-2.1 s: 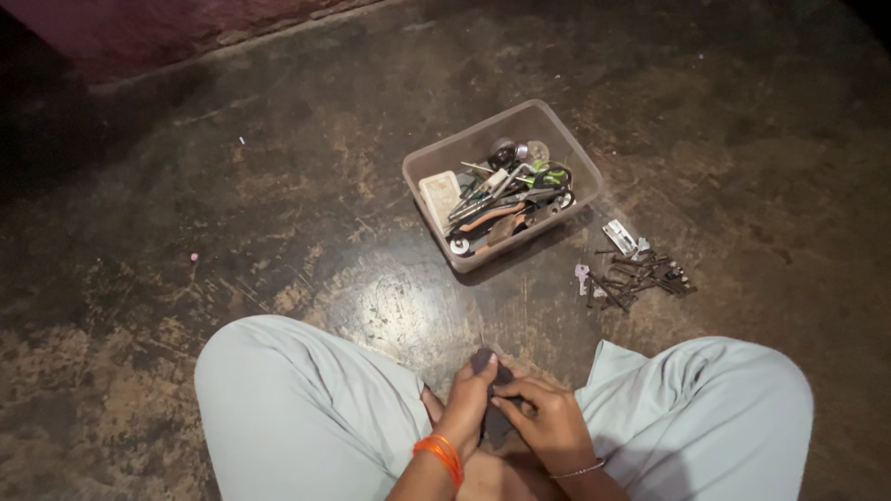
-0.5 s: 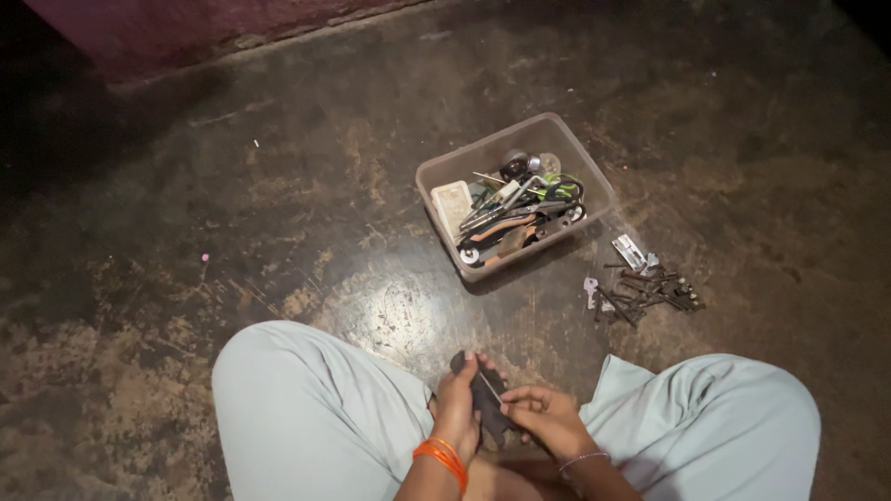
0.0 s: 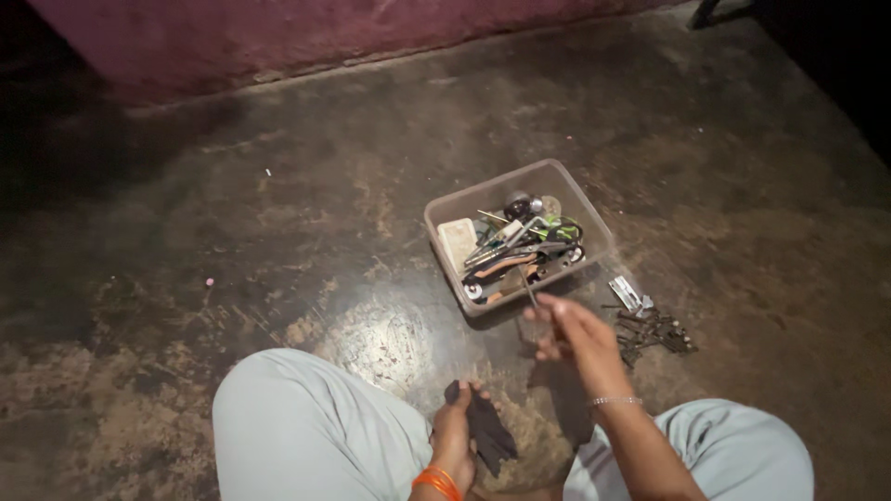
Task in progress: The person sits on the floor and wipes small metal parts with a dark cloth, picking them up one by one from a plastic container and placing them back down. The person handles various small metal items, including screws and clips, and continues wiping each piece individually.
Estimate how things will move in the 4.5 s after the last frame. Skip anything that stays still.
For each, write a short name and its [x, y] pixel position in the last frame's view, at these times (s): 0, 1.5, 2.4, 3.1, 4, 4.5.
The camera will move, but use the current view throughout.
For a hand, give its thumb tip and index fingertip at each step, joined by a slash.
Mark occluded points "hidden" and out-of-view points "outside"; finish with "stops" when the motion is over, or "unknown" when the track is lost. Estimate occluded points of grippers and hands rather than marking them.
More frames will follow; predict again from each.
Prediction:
dark cloth: [484, 426] [506, 414] [492, 408] [499, 407] [507, 395] [548, 369]
silver door latch: [624, 292] [624, 292] [624, 292] [624, 292] [618, 288] [540, 413]
left hand: [463, 384]/[477, 389] [475, 373]/[493, 371] [471, 365]/[485, 372] [479, 362]/[495, 372] [494, 359]/[486, 355] [547, 382]/[560, 358]
right hand: [558, 312]/[541, 303] [406, 402]/[408, 364] [647, 305]/[672, 290] [616, 312]/[634, 292] [618, 289]/[624, 284] [570, 389]/[546, 398]

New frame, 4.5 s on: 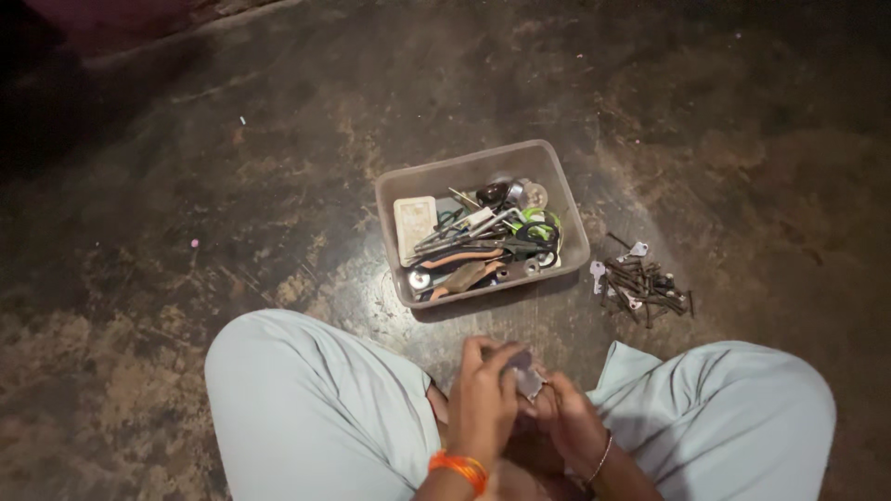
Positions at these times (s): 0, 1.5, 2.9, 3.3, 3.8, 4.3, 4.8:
dark cloth: [515, 363] [520, 393] [516, 392] [517, 391] [506, 391] [511, 391] [517, 396]
silver door latch: [528, 381] [535, 402] [527, 409] [533, 398] [523, 397] [539, 378] [531, 375]
left hand: [513, 377]/[530, 352] [509, 411]/[517, 404] [519, 416]/[526, 393] [521, 415]/[528, 397] [510, 402]/[511, 386] [508, 403]/[510, 385] [511, 411]/[513, 393]
right hand: [552, 370]/[525, 377] [544, 392]/[524, 387] [554, 376]/[513, 368] [562, 372]/[522, 362] [528, 392]/[516, 378] [556, 377]/[539, 357] [541, 382]/[528, 358]

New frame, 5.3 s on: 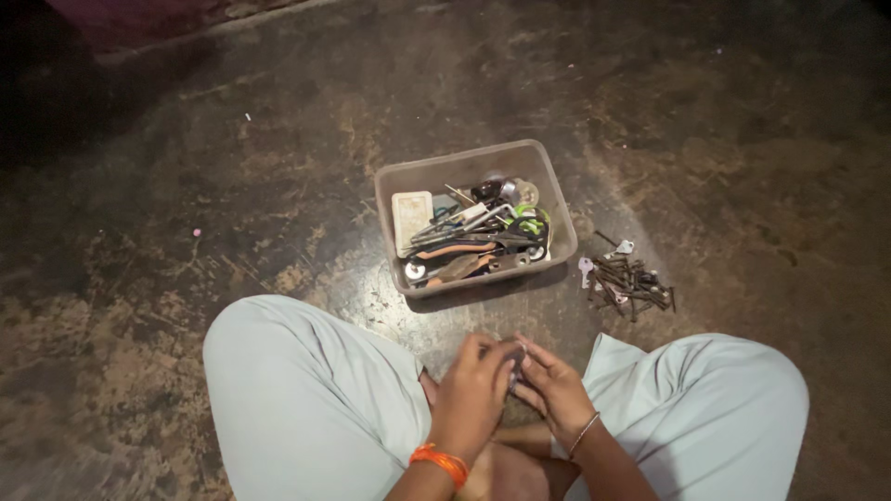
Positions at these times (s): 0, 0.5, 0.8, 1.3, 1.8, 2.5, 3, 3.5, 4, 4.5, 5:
dark cloth: [512, 362] [520, 363] [518, 362] [506, 354] [488, 357] [473, 354] [473, 351] [475, 348] [505, 358] [507, 365] [496, 368]
silver door latch: [517, 370] [534, 353] [536, 354] [521, 367] [506, 372] [481, 246] stops
small bunch of dark screws: hidden hidden hidden hidden hidden hidden hidden [611, 309] [526, 386] [538, 394] [524, 394]
left hand: [507, 365]/[510, 348] [512, 368]/[518, 355] [510, 373]/[518, 357] [499, 369]/[507, 355] [484, 356]/[485, 343] [465, 329]/[464, 321] [466, 330]/[468, 321] [458, 330]/[475, 336] [503, 348]/[501, 350] [518, 357]/[511, 349] [500, 345]/[502, 345]
right hand: [530, 362]/[522, 342] [544, 354]/[532, 337] [541, 355]/[534, 333] [539, 355]/[523, 358] [526, 367]/[511, 358] [552, 302]/[526, 278] [617, 311]/[628, 302] [616, 310]/[622, 315] [519, 391]/[524, 379] [526, 391]/[530, 379] [519, 396]/[519, 381]

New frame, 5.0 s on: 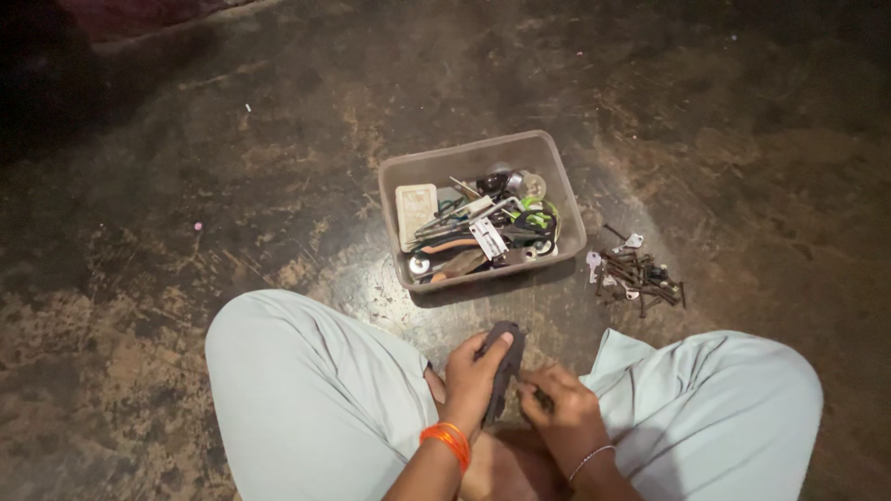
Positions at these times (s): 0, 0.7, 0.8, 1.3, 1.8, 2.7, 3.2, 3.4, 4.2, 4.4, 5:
dark cloth: [503, 362] [536, 375] [541, 378] [507, 357] [506, 372] [523, 368] [523, 365] [519, 381] [521, 391] [523, 384] [510, 368]
small bunch of dark screws: [532, 388] [559, 374] [565, 367] [578, 349] [533, 367] [551, 358] [548, 386] [548, 386] [539, 380] stops
left hand: [507, 338]/[509, 338] [544, 384]/[537, 365] [545, 385]/[537, 368] [519, 358]/[504, 348] [512, 357]/[511, 354] [525, 363]/[520, 349] [534, 367]/[525, 360] [529, 368]/[525, 363] [526, 371]/[523, 372] [533, 377]/[523, 374] [503, 346]/[508, 347]
right hand: [527, 390]/[527, 375] [555, 363]/[552, 354] [567, 355]/[561, 351] [600, 338]/[582, 328] [539, 371]/[534, 355] [554, 355]/[552, 331] [541, 367]/[542, 357] [536, 368]/[537, 351] [540, 366]/[535, 365] [552, 355]/[547, 357] [548, 359]/[545, 359]

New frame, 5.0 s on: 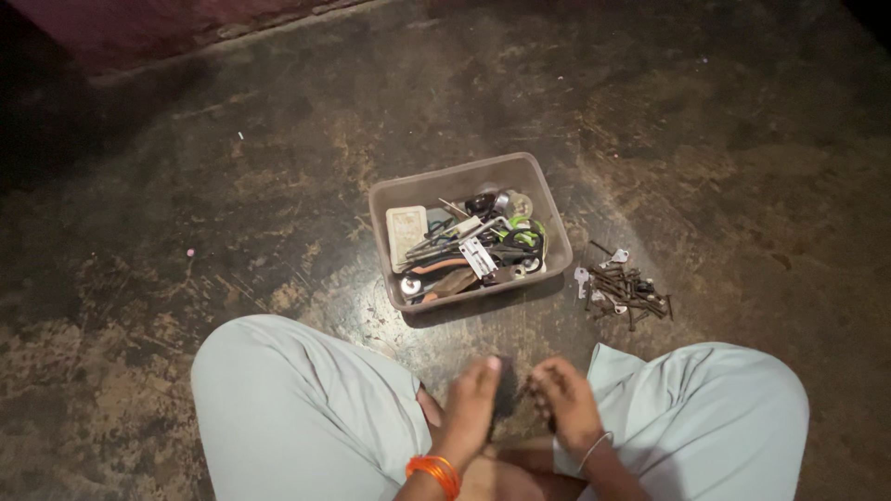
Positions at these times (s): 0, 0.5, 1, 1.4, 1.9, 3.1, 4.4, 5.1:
dark cloth: [503, 387] [524, 399] [524, 389] [497, 382] [488, 404] [498, 370] [510, 408] [514, 397]
small bunch of dark screws: [536, 394] [545, 390] [545, 389] [523, 398] [525, 374] hidden hidden hidden
few dark screws: hidden hidden hidden hidden hidden [594, 256] [536, 391] hidden
left hand: [495, 365]/[500, 366] [524, 396]/[511, 389] [520, 396]/[510, 382] [499, 367]/[495, 358] [484, 360]/[495, 363] [472, 337]/[484, 346] [508, 374]/[520, 393] [513, 390]/[505, 377]
right hand: [540, 376]/[536, 376] [549, 367]/[543, 368] [544, 368]/[531, 372] [525, 383]/[519, 390] [527, 363]/[516, 357] [592, 263]/[596, 252] [530, 401]/[530, 388] [529, 376]/[532, 374]

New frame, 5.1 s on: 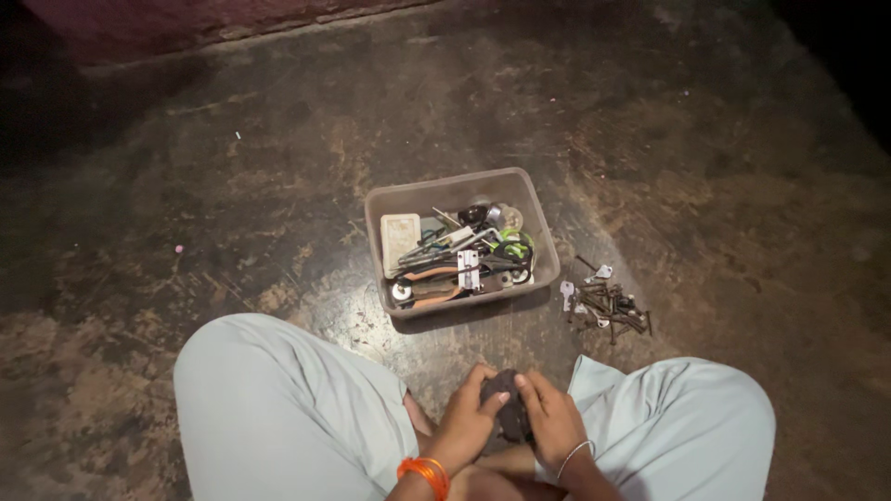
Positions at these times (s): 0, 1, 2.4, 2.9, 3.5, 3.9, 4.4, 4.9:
dark cloth: [507, 401] [503, 396] [519, 417] [502, 418] [526, 438] [496, 406] [492, 409] [501, 375]
few dark screws: hidden [532, 394] [535, 389] [527, 386] [520, 391] [515, 395] [509, 395] hidden
left hand: [506, 393]/[499, 381] [517, 394]/[501, 372] [515, 400]/[510, 389] [490, 379]/[498, 401] [514, 397]/[509, 412] [498, 383]/[492, 376] [491, 378]/[483, 374] [502, 388]/[485, 371]
right hand: [522, 379]/[524, 378] [518, 398]/[522, 380] [522, 395]/[517, 379] [515, 396]/[514, 390] [575, 365]/[562, 361] [512, 401]/[514, 384] [510, 398]/[513, 379] [519, 394]/[516, 355]

